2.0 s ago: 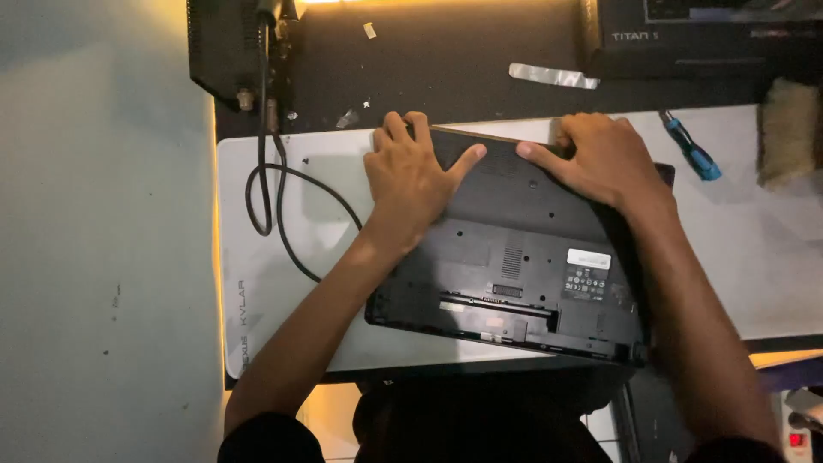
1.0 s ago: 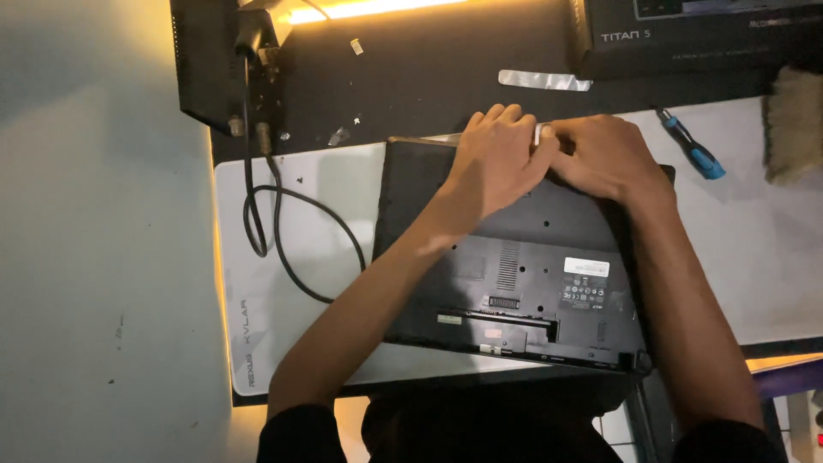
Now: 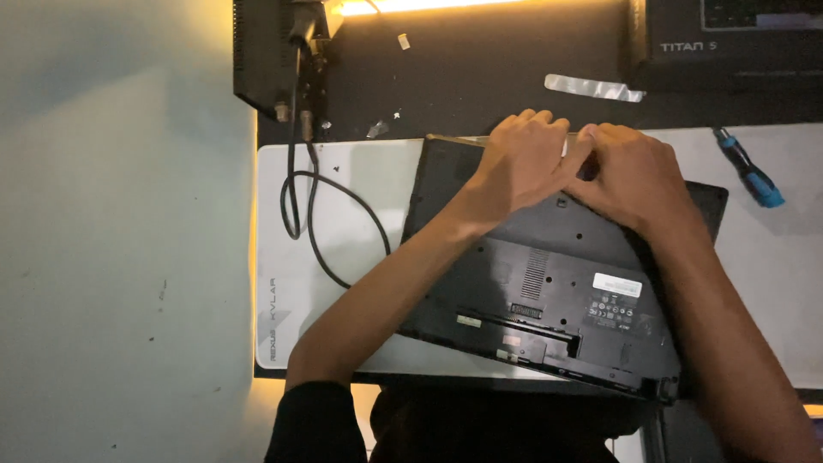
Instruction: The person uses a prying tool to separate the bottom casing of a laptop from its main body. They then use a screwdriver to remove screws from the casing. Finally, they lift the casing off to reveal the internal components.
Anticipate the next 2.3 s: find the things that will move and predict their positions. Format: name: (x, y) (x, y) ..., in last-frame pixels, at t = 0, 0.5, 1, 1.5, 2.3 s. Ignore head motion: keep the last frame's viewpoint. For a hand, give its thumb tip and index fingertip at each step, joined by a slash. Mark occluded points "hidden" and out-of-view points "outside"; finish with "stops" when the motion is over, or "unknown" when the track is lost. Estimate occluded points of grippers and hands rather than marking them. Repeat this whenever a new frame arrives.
black laptop: (556, 264) (552, 264) (553, 264) (545, 265) (539, 257)
left hand: (591, 133)/(557, 153) (519, 118)/(492, 140) (514, 114)/(498, 136) (430, 114)/(424, 149) (424, 110)/(442, 147)
right hand: (565, 166)/(595, 169) (542, 173)/(610, 170) (515, 182)/(585, 167) (515, 182)/(581, 168) (485, 161)/(547, 163)

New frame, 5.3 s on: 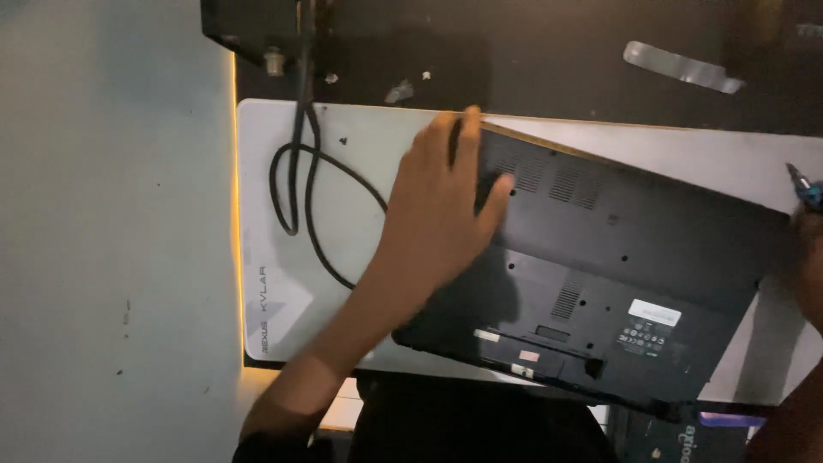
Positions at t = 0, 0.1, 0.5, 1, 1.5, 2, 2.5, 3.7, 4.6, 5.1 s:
black laptop: (589, 268) (583, 266) (593, 265) (533, 238) (516, 236) (503, 218) (489, 200) (488, 207) (470, 210) (470, 218)
flat metal prying tool: (683, 68) (683, 68) (683, 68) (683, 68) (635, 92) (669, 120) (706, 150) (704, 242) (652, 221) (645, 226)
left hand: (508, 177)/(476, 112) (503, 210)/(461, 140) (508, 269)/(462, 201) (508, 123)/(494, 78) (600, 79)/(551, 69) unknown

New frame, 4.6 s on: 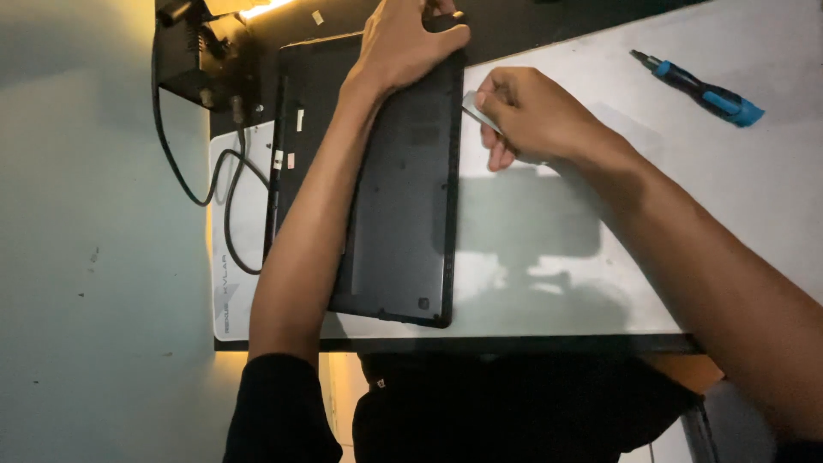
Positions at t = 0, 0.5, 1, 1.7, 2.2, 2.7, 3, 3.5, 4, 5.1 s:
black laptop: (365, 172) (367, 179) (367, 181) (368, 181) (372, 182) (372, 185) (375, 184) (377, 192) (371, 197) (375, 199)
flat metal prying tool: (502, 130) (499, 138) (497, 137) (503, 131) (507, 123) (525, 125) (527, 127) (529, 129) (560, 192) (545, 230)
left hand: (460, 32)/(445, 18) (458, 25)/(450, 23) (463, 31)/(458, 43) (462, 27)/(449, 43) (468, 28)/(455, 44) (475, 30)/(461, 47) (478, 33)/(479, 45) (495, 39)/(482, 53) (522, 91)/(511, 101) (532, 105)/(519, 114)
right hand: (478, 92)/(481, 119) (477, 90)/(479, 115) (476, 83)/(482, 107) (492, 83)/(487, 104) (488, 64)/(490, 93) (489, 67)/(501, 104) (503, 67)/(516, 99) (510, 73)/(513, 112) (528, 134)/(521, 161) (509, 177)/(505, 202)

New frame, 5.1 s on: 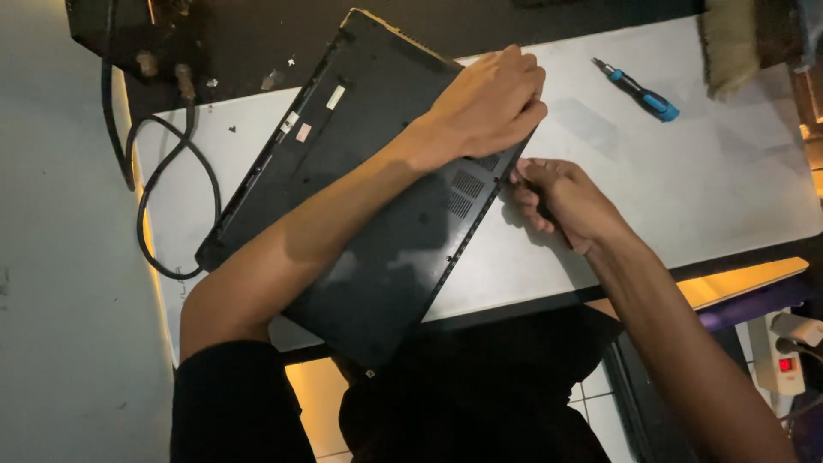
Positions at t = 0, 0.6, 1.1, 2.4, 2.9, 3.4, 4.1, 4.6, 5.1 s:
black laptop: (373, 190) (385, 225) (394, 235) (435, 230) (432, 211) (425, 200) (424, 216) (417, 241) (418, 248)
flat metal prying tool: (545, 210) (556, 124) (504, 124) (587, 142) (587, 142) (587, 142) (587, 142) hidden hidden
blue and black screwdriver: (638, 91) (638, 91) (638, 91) (682, 124) (639, 89) (653, 121) (582, 143) (575, 111) (563, 99)
left hand: (538, 100)/(521, 107) (560, 218)/(559, 172) (557, 233)/(567, 191) (517, 218)/(488, 134) (502, 208)/(501, 118) (501, 208)/(499, 120) (501, 213)/(501, 121) (502, 203)/(501, 118) (535, 119)/(545, 107)
right hand: (519, 164)/(520, 186) (535, 96)/(521, 98) (491, 112)/(476, 116) (703, 121)/(694, 124) (636, 60)/(636, 51) (642, 58)/(644, 68) (551, 122)/(566, 110) (548, 105)/(615, 117) (553, 103)/(606, 100)

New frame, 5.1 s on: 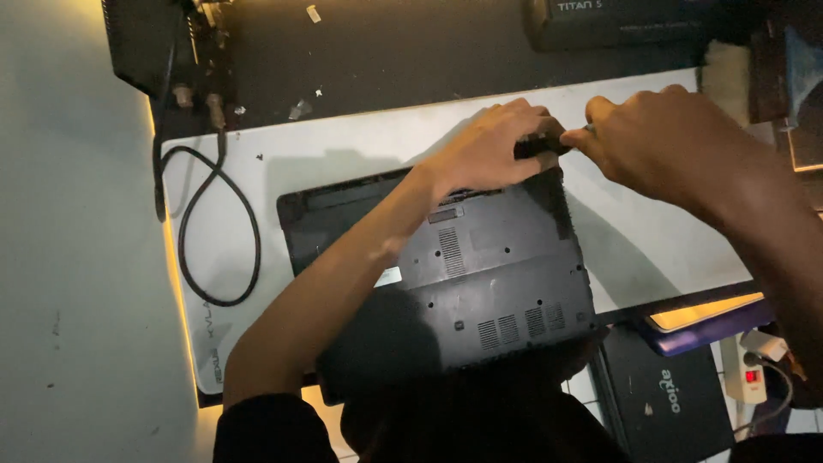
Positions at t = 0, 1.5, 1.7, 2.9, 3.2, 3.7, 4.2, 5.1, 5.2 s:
left hand: (557, 158)/(565, 145) (565, 164)/(551, 149) (563, 159)/(543, 152) (562, 162)/(550, 146) (554, 166)/(535, 144) (551, 172)/(548, 141) (554, 173)/(548, 146) stops
right hand: (574, 143)/(622, 143) (580, 144)/(561, 119) (565, 155)/(565, 128) (571, 129)/(569, 126) (559, 139)/(560, 126) (574, 131)/(575, 124) (566, 148)/(579, 133) stops

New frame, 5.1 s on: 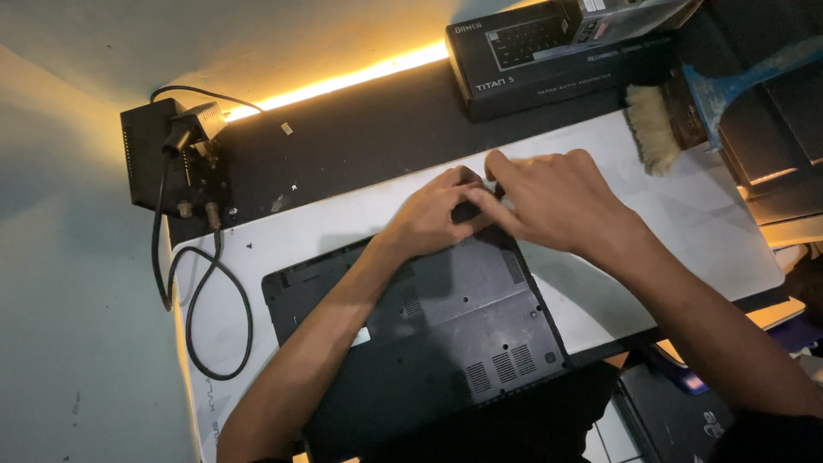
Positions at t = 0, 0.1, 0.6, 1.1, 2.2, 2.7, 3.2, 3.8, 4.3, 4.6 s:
black laptop: (411, 334) (412, 334) (412, 334) (411, 323) (449, 307) (467, 288) stops
blue and black screwdriver: hidden hidden hidden (500, 187) (538, 188) (603, 156) (520, 171) (351, 228) (312, 251) hidden
left hand: (493, 219)/(492, 200) (495, 219)/(492, 200) (490, 219)/(489, 202) (466, 201)/(475, 192) (346, 315)/(307, 273) (281, 204)/(300, 194) (307, 235)/(312, 227) (307, 250)/(313, 228) (307, 249)/(311, 229) (299, 250)/(311, 228)
right hand: (489, 195)/(500, 183) (497, 194)/(501, 185) (491, 195)/(505, 188) (503, 190)/(509, 187) (527, 190)/(518, 163) (580, 156)/(581, 133) (514, 172)/(515, 163) (346, 227)/(341, 218) (313, 248)/(335, 237) (314, 254)/(331, 241)

